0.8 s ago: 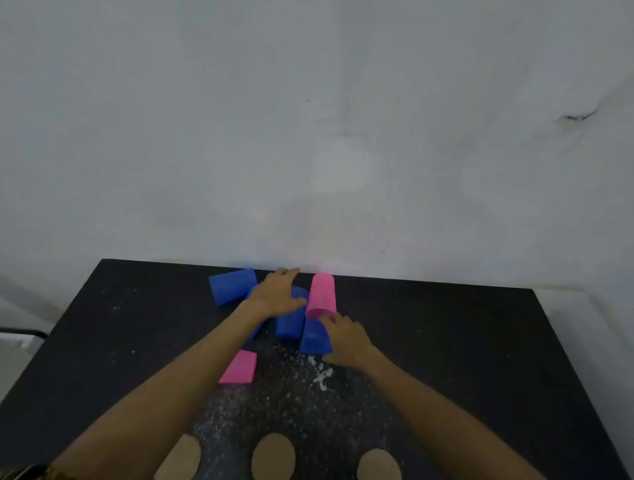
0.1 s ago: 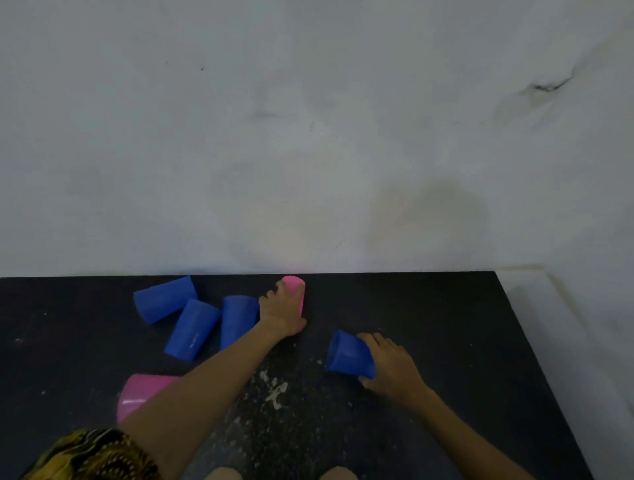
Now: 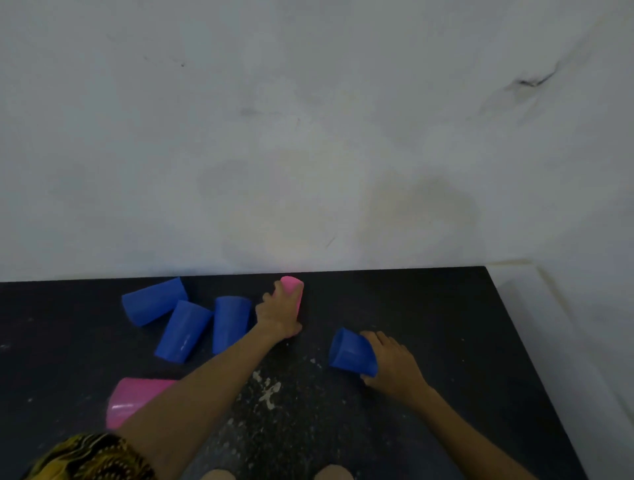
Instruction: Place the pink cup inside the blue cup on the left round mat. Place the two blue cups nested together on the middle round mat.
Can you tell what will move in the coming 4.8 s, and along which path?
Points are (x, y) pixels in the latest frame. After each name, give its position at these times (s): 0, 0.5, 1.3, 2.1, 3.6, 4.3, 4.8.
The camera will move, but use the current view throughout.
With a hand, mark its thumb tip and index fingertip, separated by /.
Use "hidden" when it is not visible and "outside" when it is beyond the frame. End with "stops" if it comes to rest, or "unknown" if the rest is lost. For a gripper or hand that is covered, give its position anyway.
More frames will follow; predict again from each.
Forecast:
pink plastic cup: (291, 295) (313, 334) (182, 403) outside outside stops
blue plastic cup: (353, 353) (356, 334) (217, 422) outside hidden hidden hidden
blue plastic cup: (231, 322) (231, 322) (231, 322) (231, 322) (312, 341) (278, 291) (212, 393)
blue plastic cup: (183, 332) (183, 332) (183, 332) (183, 332) (191, 319) (240, 338) (206, 448)
left hand: (299, 328)/(300, 283) (303, 344)/(311, 283) (196, 433)/(188, 353) outside (199, 336)/(171, 299) (245, 358)/(230, 314) (220, 442)/(202, 382)
right hand: (360, 373)/(361, 330) (367, 353)/(363, 311) (233, 433)/(225, 354) (208, 463)/(193, 395) (290, 338)/(333, 304) (265, 295)/(306, 261) (186, 418)/(230, 347)

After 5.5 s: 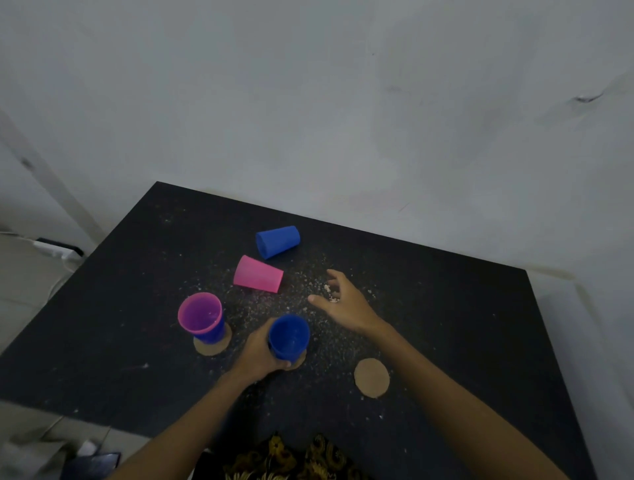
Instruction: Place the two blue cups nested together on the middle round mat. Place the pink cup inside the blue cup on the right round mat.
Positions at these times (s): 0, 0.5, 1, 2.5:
blue plastic cup: (277, 241) (277, 241) (277, 241) (305, 254)
pink plastic cup: (258, 275) (258, 275) (249, 273) (321, 268)
left hand: (297, 366)/(294, 321) (270, 321)/(280, 278) (242, 243)/(245, 220) (300, 269)/(308, 239)
right hand: (306, 296)/(328, 268) (298, 272)/(313, 250) (254, 283)/(256, 253) (318, 285)/(323, 250)

